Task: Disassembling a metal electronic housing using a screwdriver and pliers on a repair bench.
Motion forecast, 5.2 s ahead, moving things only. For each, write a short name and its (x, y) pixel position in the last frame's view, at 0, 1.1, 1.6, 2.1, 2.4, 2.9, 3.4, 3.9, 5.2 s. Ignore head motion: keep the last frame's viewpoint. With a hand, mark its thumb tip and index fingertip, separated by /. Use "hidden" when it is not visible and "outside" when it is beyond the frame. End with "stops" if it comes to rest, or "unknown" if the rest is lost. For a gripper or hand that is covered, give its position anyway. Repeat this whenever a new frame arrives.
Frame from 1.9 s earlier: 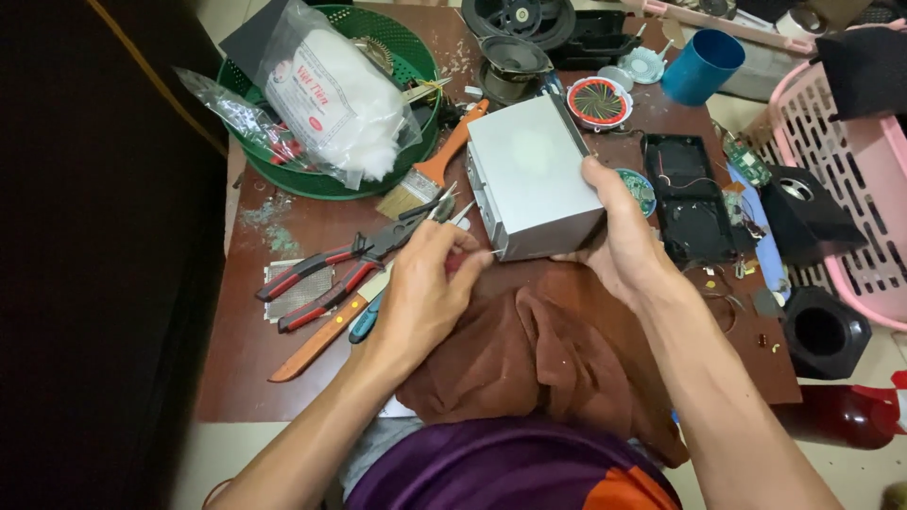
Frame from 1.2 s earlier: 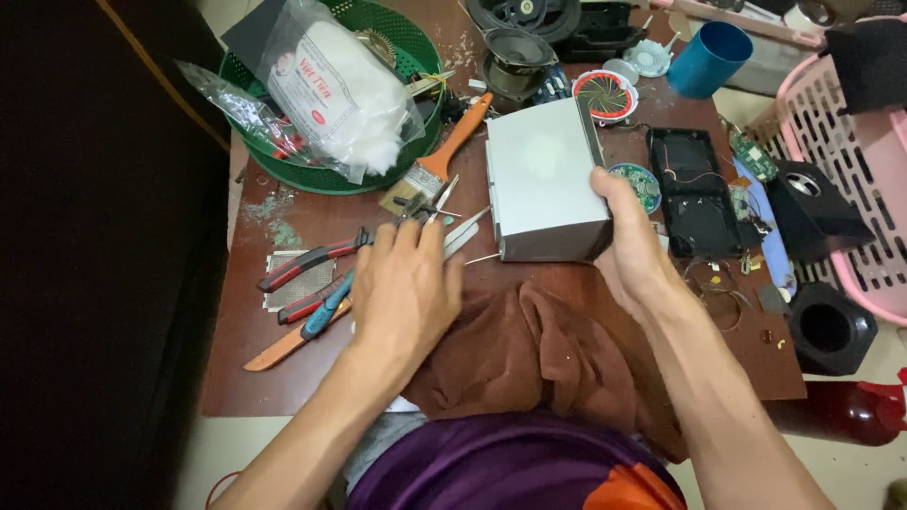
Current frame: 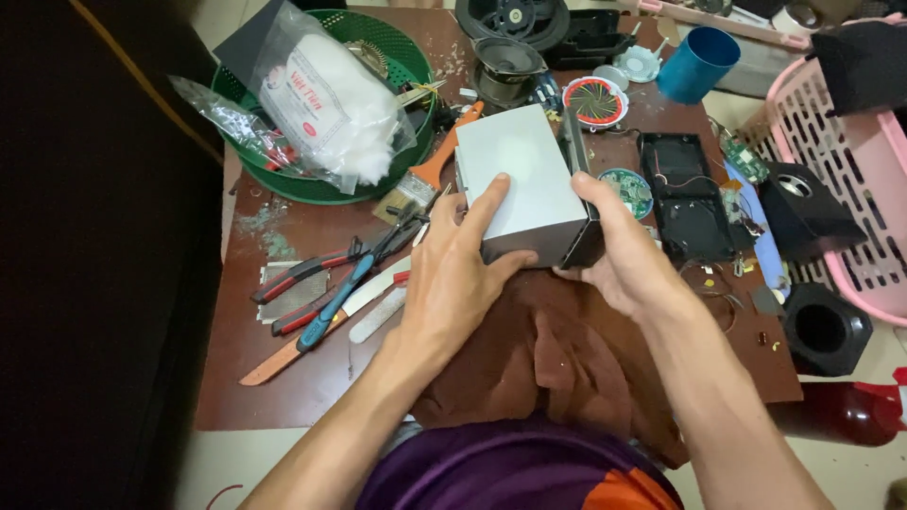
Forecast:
silver speaker housing with dark front panel: (524, 184) (529, 184) (538, 187) (536, 186) (552, 175) (530, 185) (533, 185) (527, 184) (533, 180)
red-handled screwdriver: (402, 276) (443, 276) (434, 267) (438, 272) (440, 276) (442, 288) (457, 272) (457, 263) (440, 251)
left hand: (530, 262)/(502, 176) (443, 295)/(440, 273) (428, 268)/(427, 268) (443, 272)/(462, 258) (446, 279)/(462, 270) (453, 293)/(472, 270) (479, 272)/(475, 258) (458, 242)/(465, 287) (457, 258)/(452, 225)
right hand: (567, 168)/(556, 192) (565, 181)/(578, 186) (582, 173)/(561, 188) (585, 176)/(578, 180) (605, 200)/(597, 181) (593, 190)/(574, 183) (597, 168)/(572, 179) (579, 168)/(558, 182) (588, 166)/(562, 182)

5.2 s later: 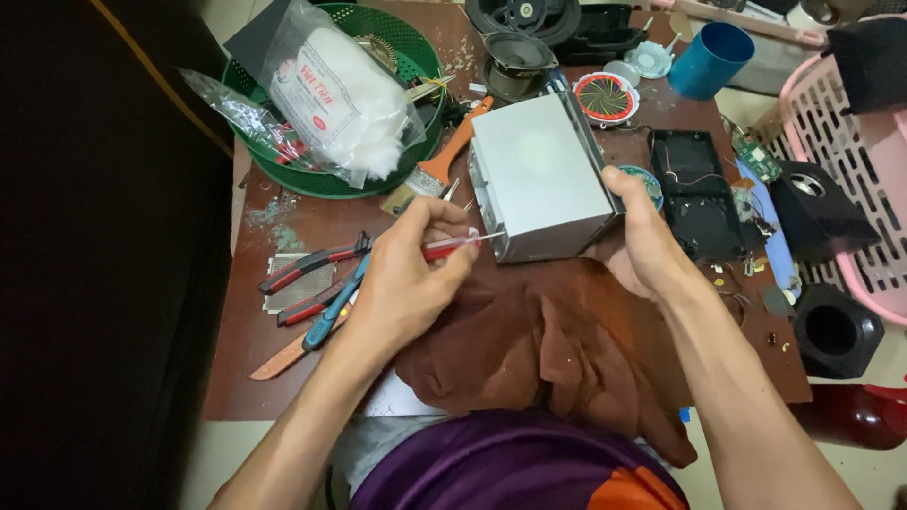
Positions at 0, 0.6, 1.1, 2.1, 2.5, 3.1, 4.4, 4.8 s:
red-handled screwdriver: (451, 245) (475, 248) (465, 244) (460, 254) (453, 248) (456, 243) (454, 254) (444, 257)
left hand: (467, 253)/(463, 219) (485, 251)/(484, 238) (487, 245)/(485, 239) (462, 269)/(455, 253) (454, 258)/(451, 242) (445, 228)/(456, 233) (489, 262)/(463, 235) (464, 240)/(458, 266)
right hand: (601, 162)/(573, 178) (605, 159)/(568, 175) (601, 156)/(563, 172) (589, 157)/(568, 176) (585, 156)/(564, 174) (589, 153)/(562, 170) (578, 158)/(556, 175) (577, 149)/(562, 173)

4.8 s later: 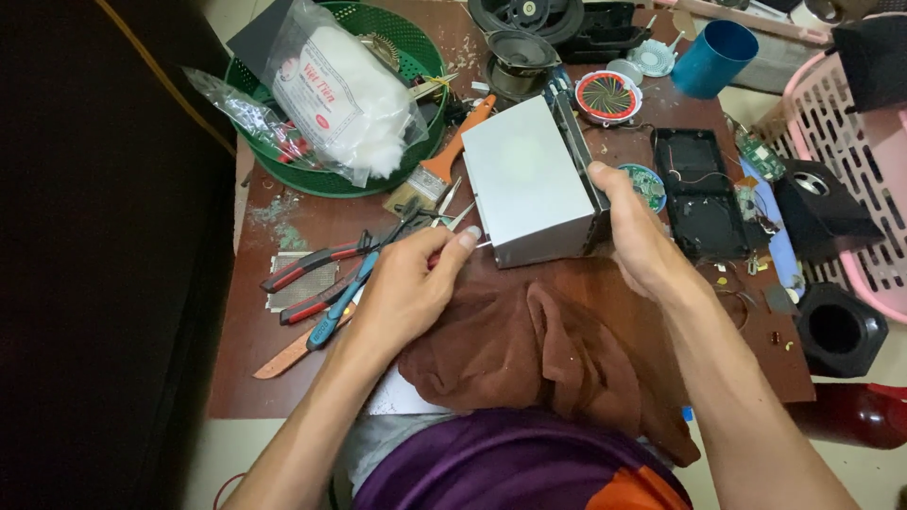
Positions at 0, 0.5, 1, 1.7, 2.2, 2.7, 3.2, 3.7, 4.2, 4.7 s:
silver speaker housing with dark front panel: (534, 177) (531, 180) (520, 178) (521, 179) (534, 168) (550, 163) (544, 168) stops
red-handled screwdriver: (445, 255) hidden hidden hidden (452, 239) (440, 257) (454, 251) (456, 243) stops
left hand: (465, 238)/(459, 264) (500, 255)/(472, 259) (488, 249)/(466, 257) (488, 248)/(466, 254) (436, 248)/(437, 252) (427, 265)/(435, 265) (457, 260)/(476, 237) (461, 240)/(474, 230) (461, 243)/(471, 233) (456, 242)/(473, 243)
right hand: (578, 147)/(563, 171) (583, 161)/(578, 174) (577, 162)/(585, 176) (573, 166)/(568, 173) (597, 161)/(575, 182) (621, 151)/(579, 175) (618, 158)/(572, 181) stops

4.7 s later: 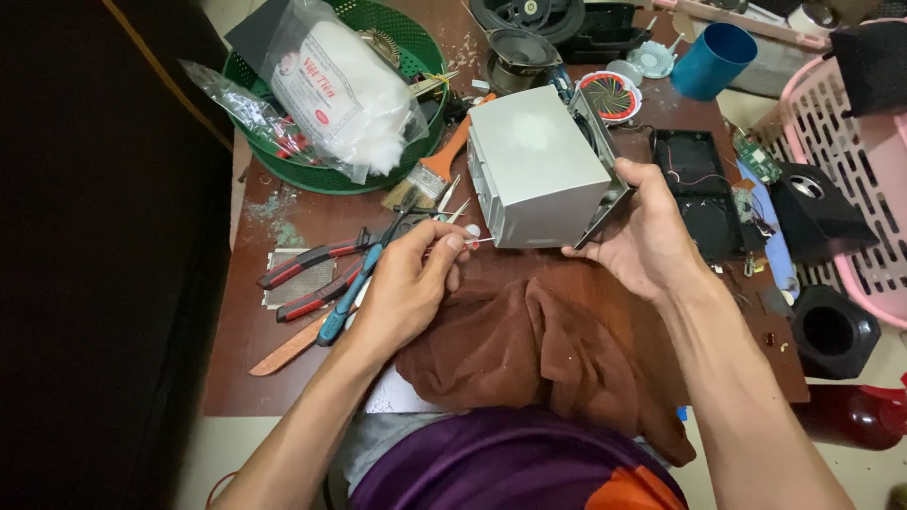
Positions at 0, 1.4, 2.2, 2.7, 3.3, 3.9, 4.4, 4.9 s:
red-handled screwdriver: (462, 244) (467, 262) (460, 249) (467, 241) (482, 248) (459, 254) (459, 240) (468, 240)
left hand: (456, 240)/(473, 241) (459, 241)/(462, 278) (468, 256)/(462, 234) (469, 238)/(478, 236) (485, 256)/(489, 236) (491, 247)/(478, 252) (509, 250)/(475, 236) (514, 253)/(479, 241)
right hand: (621, 158)/(571, 177) (606, 173)/(565, 186) (625, 163)/(572, 175) (630, 163)/(571, 173) (639, 164)/(575, 175) (609, 167)/(565, 176) (596, 168)/(557, 194) (604, 169)/(553, 189)

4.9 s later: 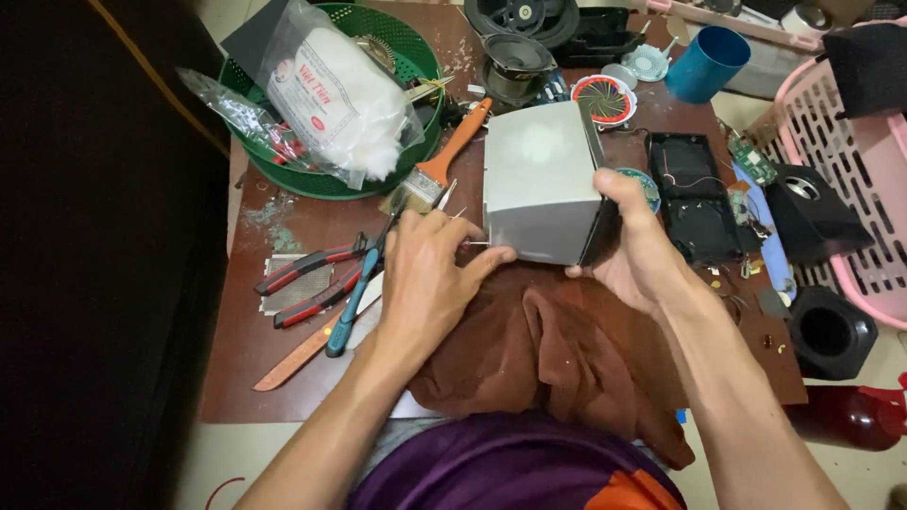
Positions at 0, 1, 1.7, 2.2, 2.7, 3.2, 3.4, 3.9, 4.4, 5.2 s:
silver speaker housing with dark front panel: (546, 181) (555, 182) (548, 170) (533, 171) (569, 168) (574, 166) (572, 169) (567, 173) stops
red-handled screwdriver: (465, 242) hidden hidden hidden hidden hidden (465, 269) (461, 272) (487, 266) (487, 267)
left hand: (511, 255)/(476, 243) (454, 254)/(441, 244) (546, 164)/(501, 206) (529, 192)/(501, 199) (483, 237)/(471, 228) (450, 268)/(437, 263) (460, 279)/(462, 273) (473, 272)/(481, 265) (509, 256)/(513, 259) (510, 268)/(505, 255)
right hand: (600, 171)/(550, 191) (595, 220)/(583, 170) (591, 184)/(546, 170) (574, 210)/(536, 186) (642, 172)/(584, 162) (661, 167)/(596, 158) (656, 172)/(597, 157) (650, 176)/(593, 166) (644, 177)/(588, 171) (642, 170)/(587, 166)

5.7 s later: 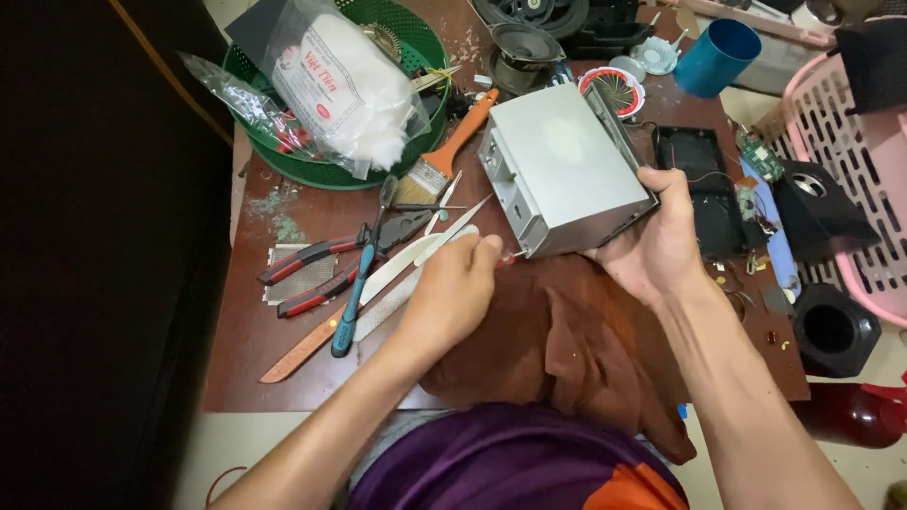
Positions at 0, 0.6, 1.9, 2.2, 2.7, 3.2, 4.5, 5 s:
red-handled screwdriver: (500, 261) (497, 251) (476, 246) (491, 248) (491, 253) (472, 241) (488, 251) (477, 246)
left hand: (493, 240)/(493, 268) (490, 242)/(477, 265) (486, 256)/(477, 237) (486, 233)/(483, 259) (481, 226)/(479, 267) (482, 249)/(481, 235) (478, 229)/(473, 288) (466, 228)/(463, 254)
right hand: (643, 162)/(586, 163) (637, 157)/(582, 162) (637, 156)/(579, 154) (631, 157)/(580, 155) (629, 155)/(581, 156) (633, 154)/(580, 154) (633, 155)/(581, 154) (621, 157)/(572, 158)

